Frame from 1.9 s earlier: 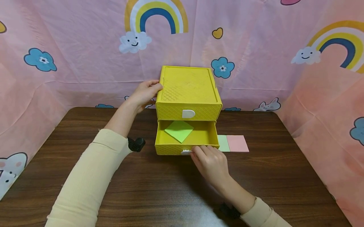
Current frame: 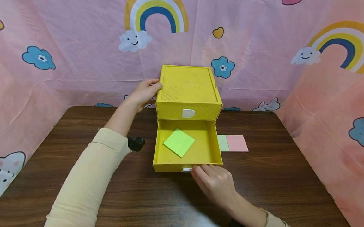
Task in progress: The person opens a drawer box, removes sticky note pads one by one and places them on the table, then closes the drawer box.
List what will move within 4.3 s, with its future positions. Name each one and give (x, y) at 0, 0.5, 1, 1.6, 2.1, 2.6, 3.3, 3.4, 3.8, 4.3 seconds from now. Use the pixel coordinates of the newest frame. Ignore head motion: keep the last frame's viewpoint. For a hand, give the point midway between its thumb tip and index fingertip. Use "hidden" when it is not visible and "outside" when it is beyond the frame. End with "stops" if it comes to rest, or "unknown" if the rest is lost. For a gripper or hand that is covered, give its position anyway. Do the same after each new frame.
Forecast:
right hand: (189, 170) (189, 175) (188, 179) (189, 181) (189, 181) (190, 180) (194, 179) (193, 178) (193, 177) (190, 169)

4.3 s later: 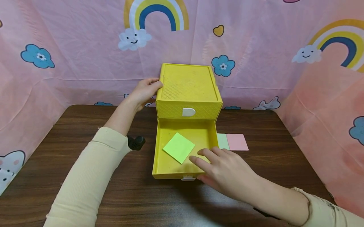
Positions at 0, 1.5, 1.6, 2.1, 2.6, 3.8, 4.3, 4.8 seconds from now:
right hand: (190, 168) (173, 140) (172, 139) (166, 143) (165, 148) (168, 149) (168, 147) (170, 146)

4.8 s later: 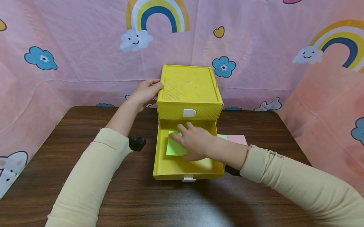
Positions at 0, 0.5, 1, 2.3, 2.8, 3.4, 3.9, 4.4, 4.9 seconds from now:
bright green sticky note pad: (177, 144) (181, 145) (187, 143) (217, 135) (230, 134) (237, 135) (242, 134) (245, 135) (247, 136)
right hand: (171, 147) (175, 147) (182, 144) (210, 137) (221, 136) (229, 137) (235, 136) (237, 136) (241, 137)

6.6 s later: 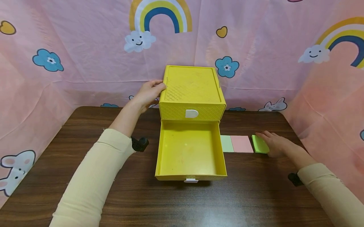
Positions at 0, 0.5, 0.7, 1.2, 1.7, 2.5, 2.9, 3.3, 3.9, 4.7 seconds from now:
right hand: (256, 143) (254, 144) (254, 145) (252, 144) (252, 144) (251, 143) (249, 139) (247, 134) (240, 132) (229, 134)

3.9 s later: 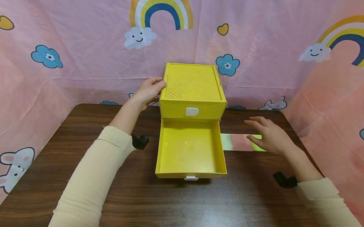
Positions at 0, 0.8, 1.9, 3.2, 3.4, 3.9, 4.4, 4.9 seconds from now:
right hand: (240, 130) (229, 132) (201, 156) (183, 179) (183, 179) (186, 177) stops

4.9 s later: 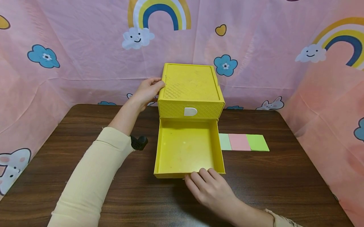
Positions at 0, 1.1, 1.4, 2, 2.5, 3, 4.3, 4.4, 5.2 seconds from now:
yellow drawer with white handle: (189, 150) (191, 147) (190, 145) (190, 143) (190, 140) (189, 137) (189, 130) (189, 130) (187, 127)
right hand: (185, 176) (187, 169) (185, 165) (186, 160) (185, 154) (183, 148) (185, 132) (185, 131) (185, 126)

